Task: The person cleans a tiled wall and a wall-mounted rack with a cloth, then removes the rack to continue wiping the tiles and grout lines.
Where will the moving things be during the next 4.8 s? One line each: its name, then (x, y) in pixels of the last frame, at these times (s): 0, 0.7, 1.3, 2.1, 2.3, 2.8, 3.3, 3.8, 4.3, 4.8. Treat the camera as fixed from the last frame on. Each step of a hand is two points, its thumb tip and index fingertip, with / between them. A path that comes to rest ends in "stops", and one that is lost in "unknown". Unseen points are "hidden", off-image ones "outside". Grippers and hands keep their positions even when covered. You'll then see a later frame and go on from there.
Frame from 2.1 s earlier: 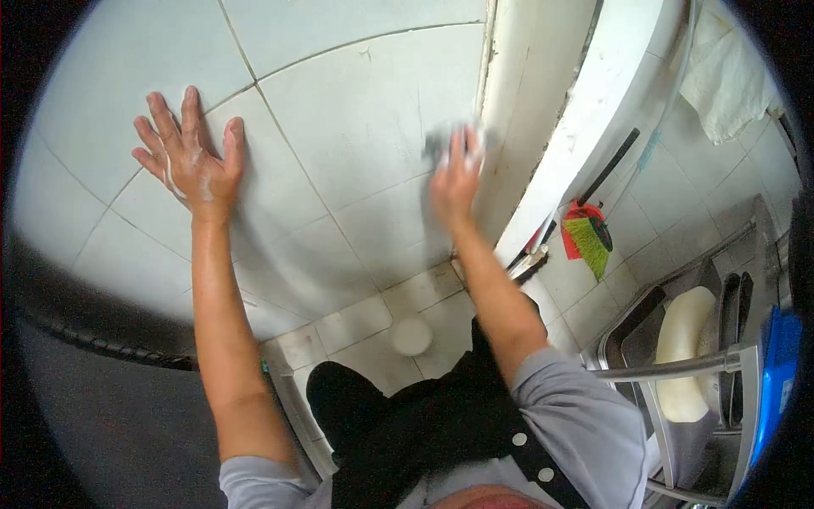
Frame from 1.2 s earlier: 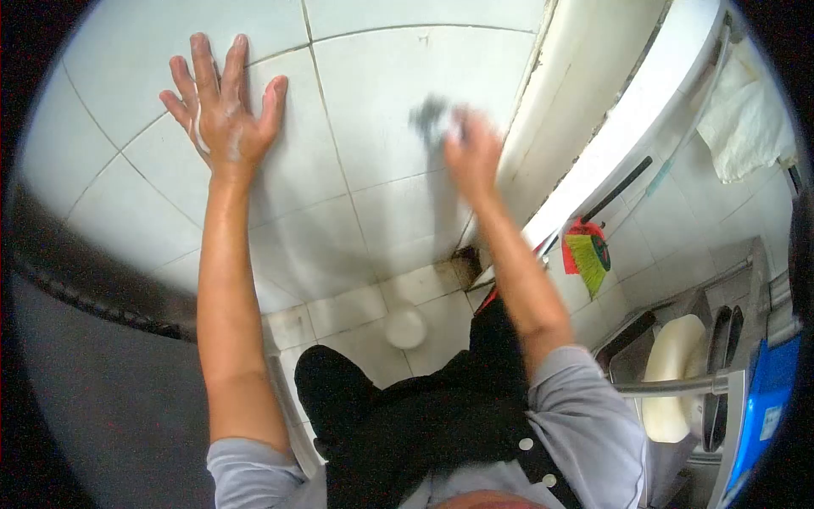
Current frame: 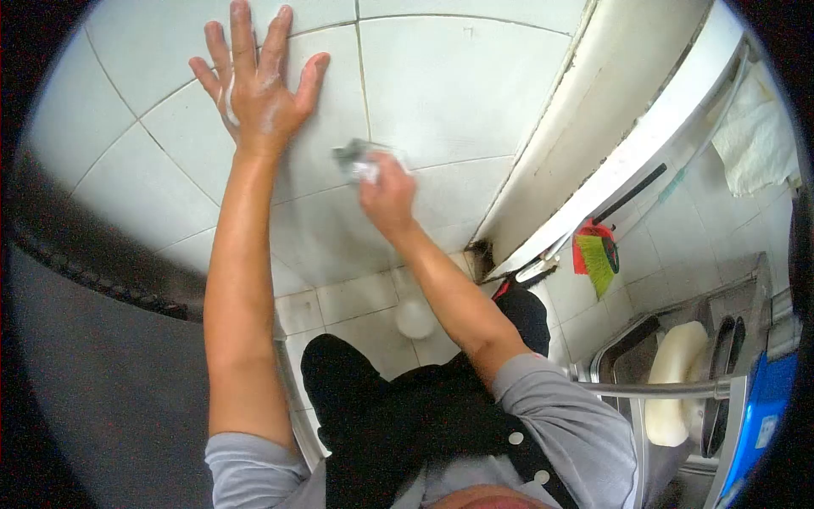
soapy grey cloth: (360, 162) (499, 102) (390, 178) (496, 19) outside (534, 41) (532, 37) (479, 174) (441, 179) (373, 172)
right hand: (396, 169)/(401, 150) (481, 121)/(484, 93) (397, 174)/(366, 164) (517, 51)/(502, 15) (507, 19)/outside (542, 83)/(544, 47) (539, 70)/(544, 49) (471, 182)/(478, 173) (433, 194)/(447, 177) (392, 181)/(390, 154)

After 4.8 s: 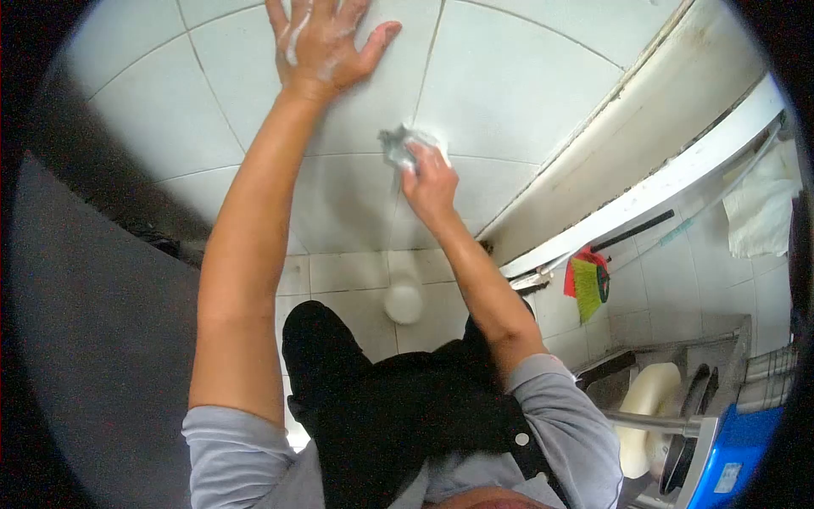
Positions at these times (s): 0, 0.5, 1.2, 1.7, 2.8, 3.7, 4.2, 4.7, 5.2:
soapy grey cloth: (408, 146) (392, 146) outside outside (319, 149) (365, 118) (243, 85) (270, 2) outside
left hand: (384, 22)/outside (359, 142)/(354, 110) (453, 52)/(429, 2) (416, 26)/outside (363, 159)/(318, 142) (383, 156)/(372, 120) (315, 111)/(288, 75) (356, 46)/outside (408, 47)/outside
right hand: (425, 159)/(431, 133) (385, 171)/(372, 156) unknown

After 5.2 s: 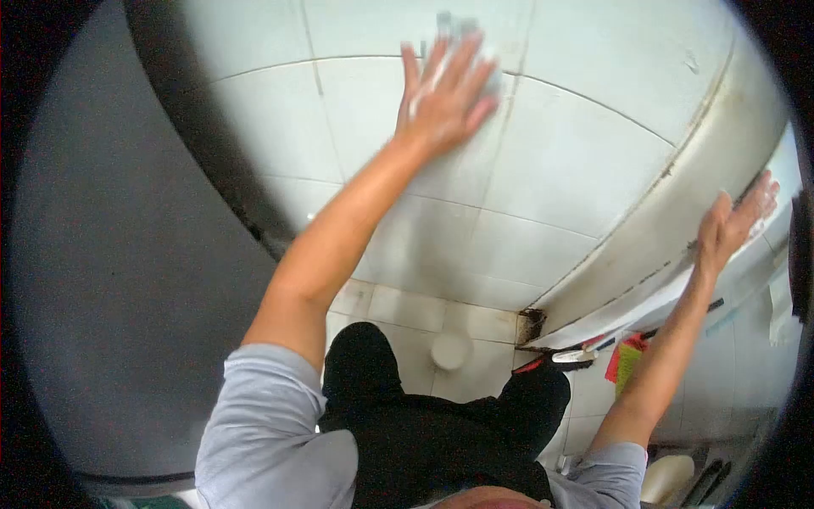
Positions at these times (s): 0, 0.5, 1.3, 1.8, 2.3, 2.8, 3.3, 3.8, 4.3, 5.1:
soapy grey cloth: (460, 48) (367, 172) (386, 241) (370, 215) (369, 173) (374, 189) (362, 248) (337, 244) (341, 242) (370, 237)
left hand: (488, 114)/(493, 74) (417, 197)/(384, 169) (390, 223)/(374, 237) (396, 209)/(366, 212) (415, 182)/(369, 170) (402, 199)/(365, 190) (370, 240)/(356, 239) (342, 246)/(328, 238) (348, 245)/(331, 234) (383, 235)/(381, 241)
right hand: (730, 191)/(766, 169) (724, 187)/(762, 165) (723, 185)/(757, 172) (726, 193)/(740, 176) (720, 193)/(749, 175) (725, 194)/(743, 185) (729, 193)/(744, 188) (731, 191)/(754, 190) (717, 185)/(754, 173) (731, 200)/(751, 193)

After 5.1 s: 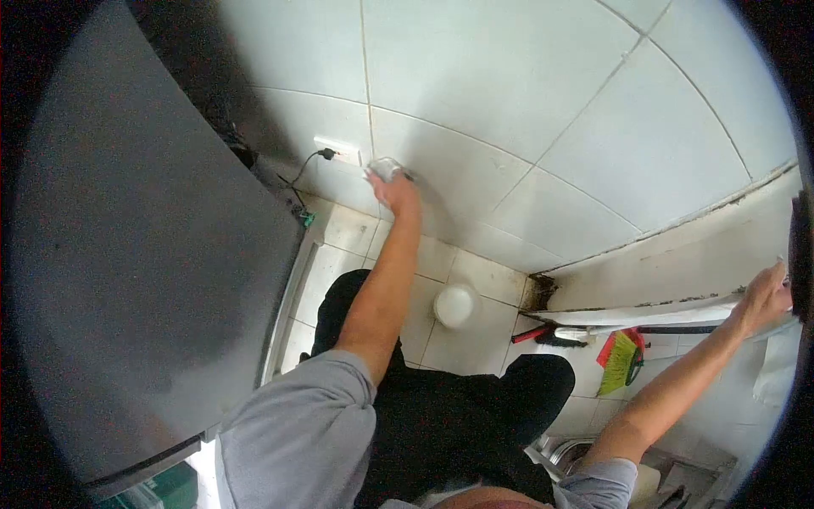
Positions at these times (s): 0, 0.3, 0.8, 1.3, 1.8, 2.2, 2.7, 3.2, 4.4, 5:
soapy grey cloth: (387, 171) (433, 177) (437, 163) (494, 173) (522, 157) (694, 174) (658, 216) (606, 242) (561, 253) (560, 240)
left hand: (402, 170)/(399, 176) (424, 165)/(420, 176) (433, 159)/(423, 165) (493, 176)/(478, 155) (493, 183)/(532, 158) (579, 67)/(603, 43) (622, 14)/outside outside outside (598, 5)/outside

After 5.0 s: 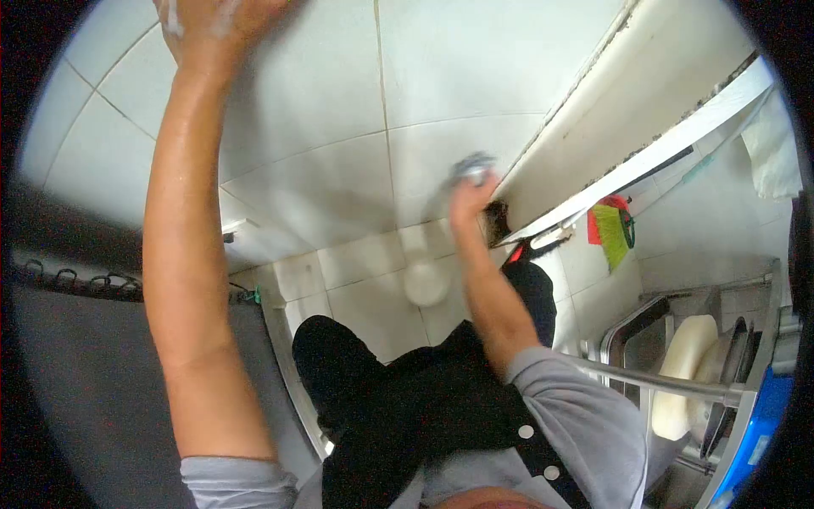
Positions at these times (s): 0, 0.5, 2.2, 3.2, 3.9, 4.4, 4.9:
soapy grey cloth: (473, 169) (433, 159) hidden (477, 138) (449, 242) (439, 233) (419, 272)
right hand: (464, 179)/(481, 171) (444, 167)/(458, 155) unknown

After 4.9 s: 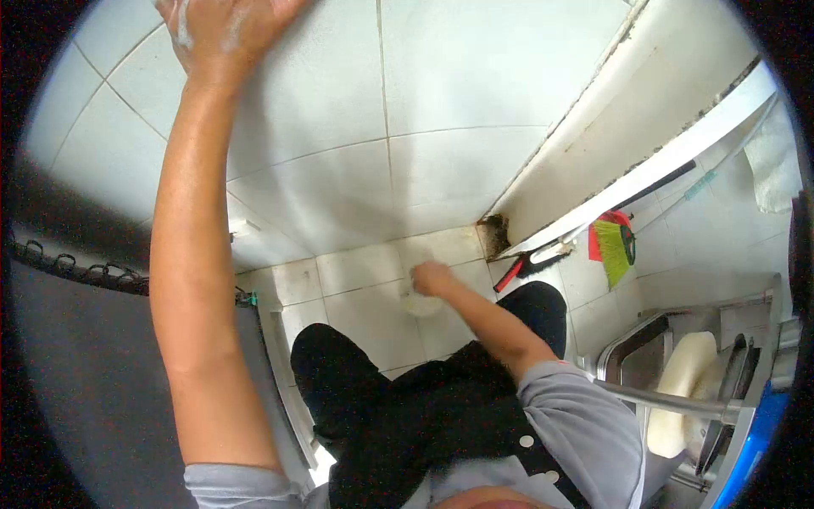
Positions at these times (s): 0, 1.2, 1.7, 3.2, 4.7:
soapy grey cloth: (417, 282) (516, 135) (502, 138) (473, 201) (481, 193)
left hand: outside (492, 122)/(496, 120) (495, 135)/(500, 129) outside outside
right hand: (420, 283)/(420, 277) (518, 144)/(533, 136) (485, 145)/(483, 149) (478, 198)/(485, 191) (475, 197)/(470, 200)

